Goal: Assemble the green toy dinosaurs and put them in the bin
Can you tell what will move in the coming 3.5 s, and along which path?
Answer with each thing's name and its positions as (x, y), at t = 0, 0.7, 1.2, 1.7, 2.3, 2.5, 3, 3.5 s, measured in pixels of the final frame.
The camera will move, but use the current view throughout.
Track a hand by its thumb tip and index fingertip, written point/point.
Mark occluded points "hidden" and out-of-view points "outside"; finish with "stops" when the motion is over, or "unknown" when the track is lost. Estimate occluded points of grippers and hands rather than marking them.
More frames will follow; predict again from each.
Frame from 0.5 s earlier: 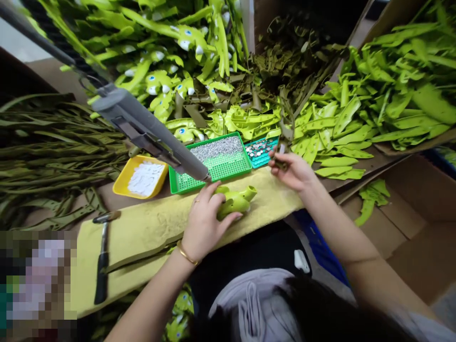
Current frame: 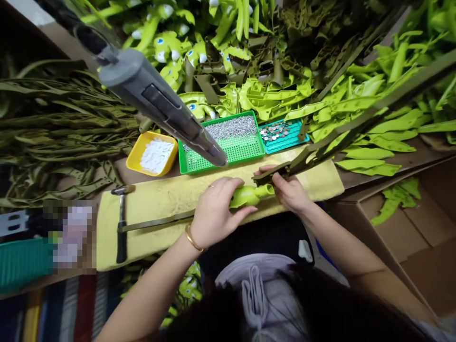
green toy dinosaur body with olive strip: (235, 199) (234, 195) (226, 189) (225, 186) (230, 179) (227, 181) (225, 189) (221, 206)
long dark olive plastic spine: (349, 128) (364, 131) (337, 110) (324, 103) (299, 78) (302, 83) (306, 81) (343, 110)
small olive plastic cover piece: hidden hidden hidden (263, 64) (266, 170) (258, 166) (258, 157) (267, 185)
left hand: (255, 208)/(245, 185) (250, 201)/(246, 177) (242, 199)/(243, 178) (242, 196)/(242, 174) (246, 177)/(243, 158) (249, 177)/(245, 158) (246, 170)/(244, 167) (258, 209)/(241, 193)
right hand: (272, 173)/(260, 167) (255, 195)/(258, 180) (225, 89)/(225, 84) (260, 58)/(259, 66) (269, 173)/(262, 168) (258, 171)/(252, 164) (256, 170)/(272, 138) (241, 197)/(246, 189)

